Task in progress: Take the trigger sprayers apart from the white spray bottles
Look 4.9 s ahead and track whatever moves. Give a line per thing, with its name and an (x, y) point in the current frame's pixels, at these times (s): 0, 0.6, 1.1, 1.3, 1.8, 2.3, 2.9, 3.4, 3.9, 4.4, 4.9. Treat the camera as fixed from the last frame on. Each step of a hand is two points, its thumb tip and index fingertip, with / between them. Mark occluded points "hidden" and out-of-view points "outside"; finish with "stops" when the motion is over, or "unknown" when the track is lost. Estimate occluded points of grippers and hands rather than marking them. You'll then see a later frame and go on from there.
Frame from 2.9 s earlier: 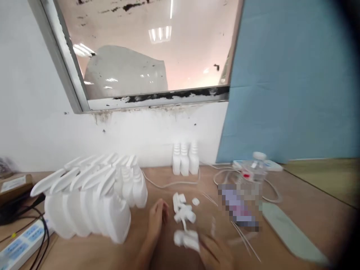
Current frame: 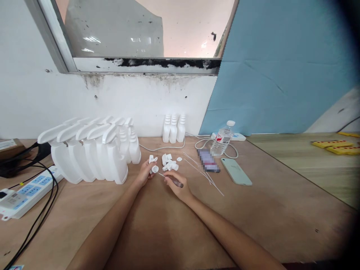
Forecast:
small screwdriver: (172, 180) (170, 184) (170, 183) (168, 185) (167, 185) (175, 179) (168, 183) (173, 182) (176, 185) (173, 186) (170, 188)
white trigger sprayer head: (153, 164) (153, 165) (153, 165) (152, 165) (152, 164) (155, 167) (152, 164) (153, 165) (159, 170) (156, 167) (154, 166)
small white round gasket: (155, 170) (155, 171) (153, 172) (152, 171) (152, 170) (157, 173) (153, 170) (155, 171) (161, 177) (157, 174) (154, 172)
left hand: (157, 162)/(154, 164) (159, 163)/(155, 164) (158, 164)/(154, 165) (157, 163)/(154, 165) (155, 162)/(152, 165) (160, 165)/(156, 167) (157, 162)/(154, 164) (158, 162)/(154, 166) (166, 169)/(161, 168) (161, 166)/(157, 166) (158, 164)/(155, 167)
right hand: (167, 178)/(163, 176) (164, 181)/(159, 182) (162, 181)/(158, 184) (161, 182)/(157, 185) (160, 182)/(155, 185) (167, 178)/(165, 185) (162, 180)/(157, 184) (165, 178)/(162, 184) (169, 182)/(165, 185) (165, 182)/(162, 188) (164, 183)/(160, 188)

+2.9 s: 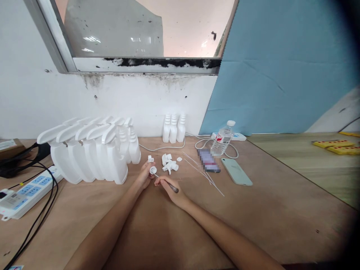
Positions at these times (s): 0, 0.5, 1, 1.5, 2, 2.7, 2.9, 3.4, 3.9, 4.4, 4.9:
small screwdriver: (168, 184) (173, 182) (176, 185) (172, 186) (169, 188) (168, 186) (167, 187) (168, 186) (188, 168) (194, 165) (194, 164)
white trigger sprayer head: (152, 164) (153, 166) (159, 170) (156, 168) (153, 166) (152, 164) (153, 164) (153, 164) (151, 162) (155, 164) (156, 166)
small white round gasket: (153, 170) (155, 172) (161, 177) (157, 174) (154, 172) (157, 167) (157, 168) (158, 169) (179, 159) stops
left hand: (156, 162)/(153, 164) (158, 163)/(154, 166) (166, 169)/(161, 168) (160, 166)/(156, 167) (158, 164)/(155, 167) (156, 160)/(152, 164) (156, 161)/(155, 166) (157, 162)/(157, 166) (156, 165)/(152, 162) (159, 167)/(155, 159) (159, 166)/(156, 159)
right hand: (162, 180)/(157, 185) (164, 178)/(161, 185) (168, 182)/(165, 185) (165, 183)/(161, 188) (164, 183)/(159, 188) (162, 181)/(157, 183) (163, 182)/(155, 179) (164, 180)/(156, 171) (183, 163)/(179, 159) (189, 159)/(181, 159) (189, 159)/(181, 160)

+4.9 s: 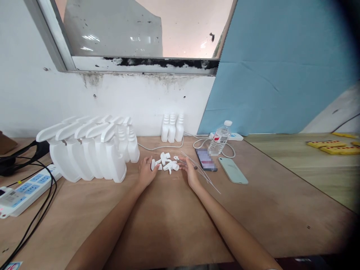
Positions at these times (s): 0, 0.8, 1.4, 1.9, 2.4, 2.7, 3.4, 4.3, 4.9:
small screwdriver: (192, 163) (193, 163) (193, 163) (193, 164) (192, 162) (192, 161) (192, 156) (193, 160) (215, 159)
white trigger sprayer head: (127, 121) (127, 121) (134, 122) (175, 135) (188, 167) (184, 171) (187, 166) (187, 163) (215, 156)
white plastic spray bottle: (133, 149) (136, 146) (137, 145) (154, 145) (159, 154) (158, 156) (160, 155) (158, 155) (150, 145)
right hand: (187, 158)/(179, 159) (188, 157)/(180, 159) (188, 157)/(181, 159) (193, 156)/(185, 158) (197, 151)/(186, 157) (180, 162)/(183, 163) (182, 165)/(182, 160) (184, 165)/(187, 162) (210, 154)/(219, 158)

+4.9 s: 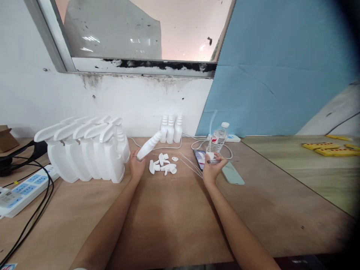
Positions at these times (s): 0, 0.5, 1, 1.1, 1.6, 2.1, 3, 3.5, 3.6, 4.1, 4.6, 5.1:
small screwdriver: (213, 160) (201, 161) (196, 160) (196, 161) (196, 162) (177, 173) (170, 189) (171, 190) (171, 191) (186, 164) (194, 160) (174, 175)
white trigger sprayer head: (211, 157) (196, 159) (191, 158) (191, 158) (187, 157) (159, 169) (159, 177) (160, 176) (161, 176) (147, 166) stops
white plastic spray bottle: (148, 146) (150, 130) (156, 130) stops
thin translucent dip tube: (212, 126) (190, 141) (185, 145) (186, 145) (198, 143) (185, 161) (190, 202) (195, 212) (195, 217) (189, 163) (197, 167) (202, 180)
left hand: (146, 156)/(141, 148) (153, 139)/(150, 141) (162, 139)/(155, 138) (163, 139)/(155, 137) (168, 153)/(167, 155) (160, 166)/(159, 166) (165, 170)/(163, 169) (167, 170)/(167, 167) (166, 169)/(166, 167) (151, 161)/(149, 166) (150, 160)/(149, 166) (154, 165)/(151, 165)
right hand: (207, 155)/(216, 159) (196, 157)/(202, 159) (191, 157)/(196, 157) (190, 157)/(196, 157) (190, 158)/(196, 155) (172, 169)/(170, 169) (164, 182)/(161, 184) (164, 183)/(162, 185) (165, 185)/(163, 186) (186, 169)/(186, 173) (190, 160)/(192, 163) (169, 175)/(166, 173)

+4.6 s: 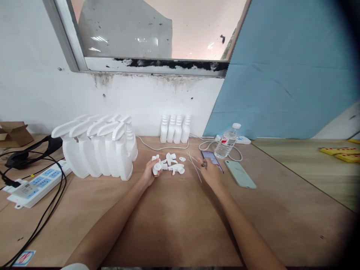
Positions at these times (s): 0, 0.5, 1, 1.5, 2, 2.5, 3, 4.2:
small screwdriver: (203, 160) (184, 175) (179, 180) (180, 179) (177, 178) (177, 178) (177, 178) (174, 190)
thin translucent dip tube: (206, 168) (213, 181) stops
left hand: (159, 159)/(157, 165) (163, 164)/(160, 164) (165, 165)/(161, 166) (166, 169)/(163, 166) (164, 165)/(160, 165) stops
right hand: (199, 161)/(200, 163) (179, 174)/(176, 173) (172, 179)/(169, 179) (172, 177)/(169, 180) (172, 176)/(166, 177) (172, 175)/(167, 176) (171, 176)/(166, 177) (168, 185)/(161, 187)

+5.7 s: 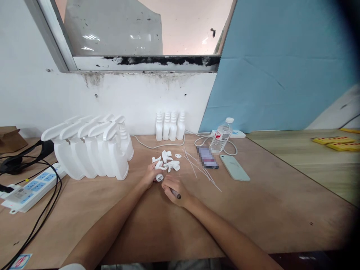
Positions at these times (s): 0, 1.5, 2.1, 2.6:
right hand: (164, 185)/(166, 192) (165, 178)/(158, 185) (164, 184)/(157, 186) (166, 188)/(158, 189)

